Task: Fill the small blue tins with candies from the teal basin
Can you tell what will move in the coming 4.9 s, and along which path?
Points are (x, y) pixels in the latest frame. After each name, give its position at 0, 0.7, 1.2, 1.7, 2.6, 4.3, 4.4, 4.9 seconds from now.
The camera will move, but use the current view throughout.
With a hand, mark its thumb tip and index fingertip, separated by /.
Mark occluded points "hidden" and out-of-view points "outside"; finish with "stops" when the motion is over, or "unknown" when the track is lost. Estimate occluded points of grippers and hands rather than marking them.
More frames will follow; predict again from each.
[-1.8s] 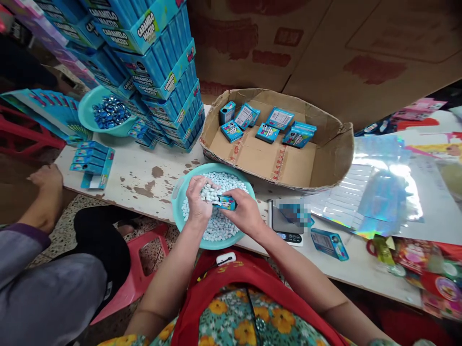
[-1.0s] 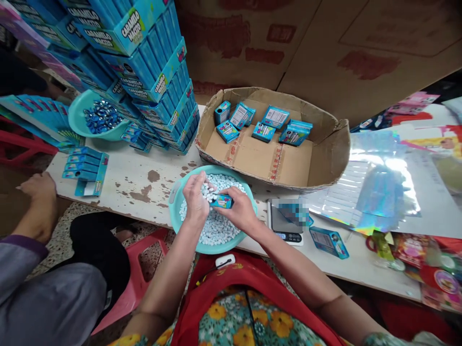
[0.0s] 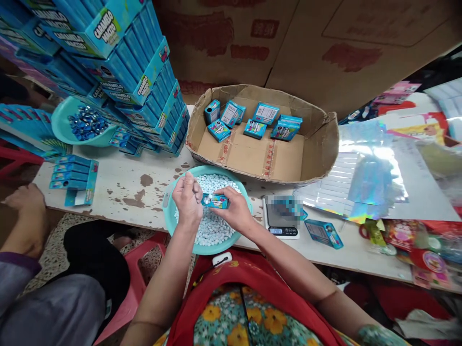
small blue candy tin: (215, 201) (239, 216) (331, 241) (359, 249) (357, 246) (299, 213) stops
small blue candy tin: (290, 209) (290, 209) (290, 209) (290, 209) (290, 209) (155, 170) (151, 172) (151, 172)
left hand: (196, 173)/(200, 183) (206, 185)/(205, 193) (299, 183)/(290, 197) (318, 181)/(310, 194) (240, 198)/(236, 202) (176, 172)/(168, 170) (184, 175)/(177, 172) (229, 193)/(224, 194)
right hand: (212, 206)/(212, 196) (237, 225)/(241, 210) (328, 245)/(333, 235) (358, 251)/(361, 243) (355, 249)/(359, 241) (328, 231)/(335, 222) (333, 233)/(339, 225) (326, 229)/(326, 222)

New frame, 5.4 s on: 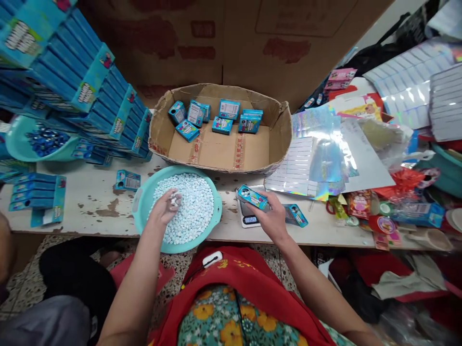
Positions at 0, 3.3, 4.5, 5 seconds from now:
small blue candy tin: (253, 198) (119, 182) (119, 182) hidden
small blue candy tin: (187, 130) (189, 198) (181, 192) (179, 197)
right hand: (249, 204)/(254, 194) (185, 205)/(186, 194) (177, 199)/(178, 189) (176, 201)/(177, 191)

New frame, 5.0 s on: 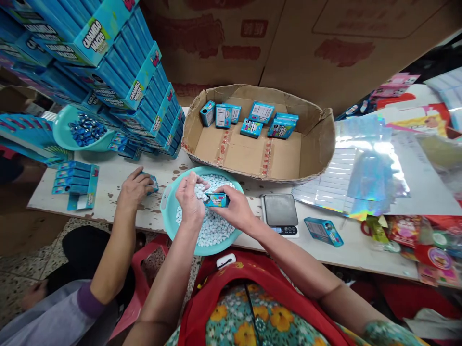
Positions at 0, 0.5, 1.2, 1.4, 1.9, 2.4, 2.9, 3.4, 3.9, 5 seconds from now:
small blue candy tin: (216, 200) (217, 201) (233, 203) (227, 205) (219, 205) (217, 204) (224, 203) (288, 205) (287, 201) (287, 201)
small blue candy tin: (251, 128) (251, 128) (251, 128) (251, 128) (251, 128) (251, 128) (251, 128) (251, 128) (260, 131) (236, 221)
right hand: (213, 205)/(215, 194) (212, 207)/(214, 196) (229, 209)/(233, 198) (222, 211)/(226, 200) (214, 212)/(217, 201) (214, 209)/(217, 198) (221, 212)/(224, 197) (293, 205)/(298, 198) (315, 211)/(329, 202) (249, 215)/(241, 206)

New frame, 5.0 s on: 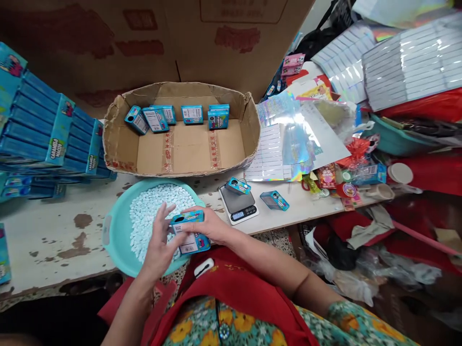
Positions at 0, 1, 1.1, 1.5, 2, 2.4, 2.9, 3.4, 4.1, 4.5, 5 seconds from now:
small blue candy tin: (189, 229) (169, 224) (166, 225) (164, 221) (164, 216) (163, 217) (166, 219) (184, 213) (160, 224) (159, 220) (155, 221)
left hand: (180, 227)/(164, 202) (114, 219)/(124, 221) (111, 219)/(122, 221) (109, 210)/(120, 210) (105, 208)/(119, 207) (99, 209)/(122, 209) (110, 205)/(129, 208) (169, 204)/(168, 207) (103, 215)/(114, 218) (99, 209)/(118, 219) (98, 208)/(117, 215)
right hand: (185, 223)/(184, 213) (159, 235)/(156, 223) (156, 236)/(151, 223) (153, 233)/(150, 220) (152, 229)/(150, 215) (152, 228)/(150, 214) (155, 231)/(153, 214) (173, 223)/(175, 209) (152, 236)/(148, 222) (146, 235)/(148, 219) (144, 232)/(145, 217)

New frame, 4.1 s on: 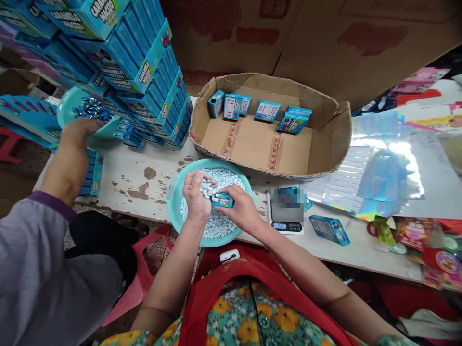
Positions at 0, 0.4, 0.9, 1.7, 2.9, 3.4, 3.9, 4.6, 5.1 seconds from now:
small blue candy tin: (295, 199) (295, 199) (295, 199) (295, 199) (295, 199) (295, 199) (300, 197) (160, 171) (165, 172)
small blue candy tin: (222, 200) (223, 196) (221, 196) (287, 217) (348, 236) (348, 233) (339, 233) (295, 202) (295, 202)
left hand: (199, 173)/(202, 179) (199, 167)/(203, 181) (198, 166)/(204, 177) (250, 190)/(245, 190) (309, 192)/(303, 190) (239, 188)/(234, 187) (295, 196)/(307, 190) (166, 169)/(151, 165) (232, 192)/(230, 186)
right hand: (217, 207)/(218, 194) (214, 204)/(219, 191) (215, 201)/(218, 189) (288, 224)/(293, 210) (356, 239)/(357, 232) (354, 236)/(358, 228) (342, 235)/(348, 228) (313, 217)/(323, 207) (336, 228)/(339, 221)

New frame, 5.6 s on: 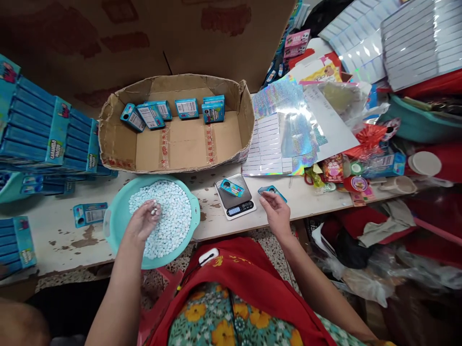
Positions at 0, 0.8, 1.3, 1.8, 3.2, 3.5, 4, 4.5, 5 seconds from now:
left hand: (159, 203)/(159, 204) (229, 184)/(234, 183) (198, 187)/(199, 187) (173, 205)/(169, 202) (204, 164)/(211, 171) (195, 177)/(197, 183) (173, 193)/(175, 199) (179, 193)/(180, 197) (180, 200)/(174, 197)
right hand: (261, 199)/(263, 193) (284, 202)/(284, 198) (285, 200)/(287, 195) (281, 199)/(282, 194) (231, 192)/(231, 183) (245, 195)/(249, 180) (290, 202)/(293, 194) (288, 203)/(291, 196) (276, 202)/(281, 193)

